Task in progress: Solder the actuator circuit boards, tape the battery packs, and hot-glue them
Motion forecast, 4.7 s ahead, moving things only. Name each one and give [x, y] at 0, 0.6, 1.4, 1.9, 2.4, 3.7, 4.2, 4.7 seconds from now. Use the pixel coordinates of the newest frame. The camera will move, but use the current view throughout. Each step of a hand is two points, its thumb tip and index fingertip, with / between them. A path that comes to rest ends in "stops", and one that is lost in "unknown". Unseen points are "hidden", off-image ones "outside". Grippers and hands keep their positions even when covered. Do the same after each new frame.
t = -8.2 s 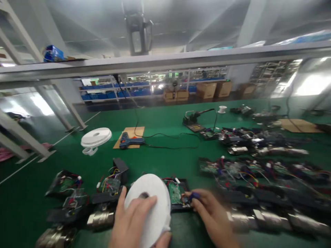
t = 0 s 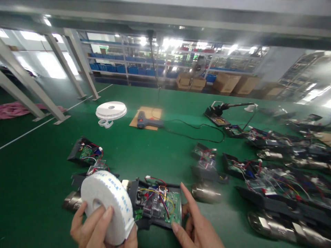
white foam tape roll: [106, 205] [117, 195] [109, 179] [79, 199] [113, 241] [110, 191] [108, 190] [106, 191]
black valve actuator with circuit board and battery: [154, 203] [156, 204] [149, 207] [144, 208] [146, 206] [141, 185] [139, 185] [140, 189]
left hand: [129, 212]/[112, 206] [136, 205]/[122, 194] [128, 189]/[121, 186] [111, 205]/[90, 212] outside/[122, 244] [126, 201]/[124, 191] [125, 201]/[121, 190] [123, 200]/[120, 191]
right hand: [175, 222]/[184, 186] [176, 232]/[176, 190] unknown

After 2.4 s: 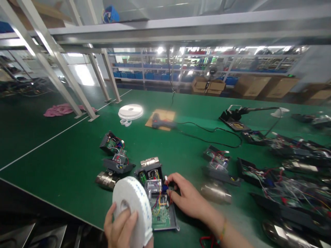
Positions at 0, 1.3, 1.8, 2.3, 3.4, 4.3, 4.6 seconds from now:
white foam tape roll: [131, 210] [130, 173] [128, 172] [127, 172] [134, 186] [134, 183] [105, 184]
black valve actuator with circuit board and battery: [157, 193] [154, 173] [153, 172] [153, 176] [153, 168] [155, 166] [153, 176]
left hand: [143, 220]/[138, 212] [142, 184]/[140, 175] [141, 183]/[139, 173] [139, 182]/[138, 173] [145, 198]/[145, 178] [148, 196]/[143, 177] [120, 192]/[105, 178]
right hand: [172, 190]/[166, 185] [156, 190]/[154, 183] [156, 183]/[154, 176] [172, 210]/[163, 203] [158, 193]/[155, 190] [158, 186]/[155, 182] [163, 175]/[161, 174]

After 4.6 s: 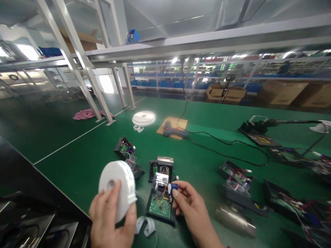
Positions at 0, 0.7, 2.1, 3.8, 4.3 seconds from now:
white foam tape roll: [117, 189] [100, 168] stops
black valve actuator with circuit board and battery: [162, 187] [161, 187] [156, 184] hidden [181, 183]
left hand: [129, 200]/[118, 183] [105, 176]/[107, 165] [146, 216]/[153, 210] unknown
right hand: [173, 188]/[170, 186] [171, 194]/[165, 191] [161, 207]/[158, 217] unknown

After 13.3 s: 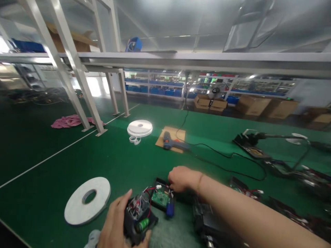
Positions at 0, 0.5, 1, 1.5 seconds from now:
black valve actuator with circuit board and battery: [147, 209] [154, 210] [157, 211] [158, 206]
left hand: [142, 225]/[132, 193] [157, 222]/[153, 205] [158, 205]/[160, 203] [155, 209]/[158, 198]
right hand: [170, 188]/[174, 185] [180, 202]/[182, 200] [167, 198]/[163, 198] [169, 199]/[170, 197]

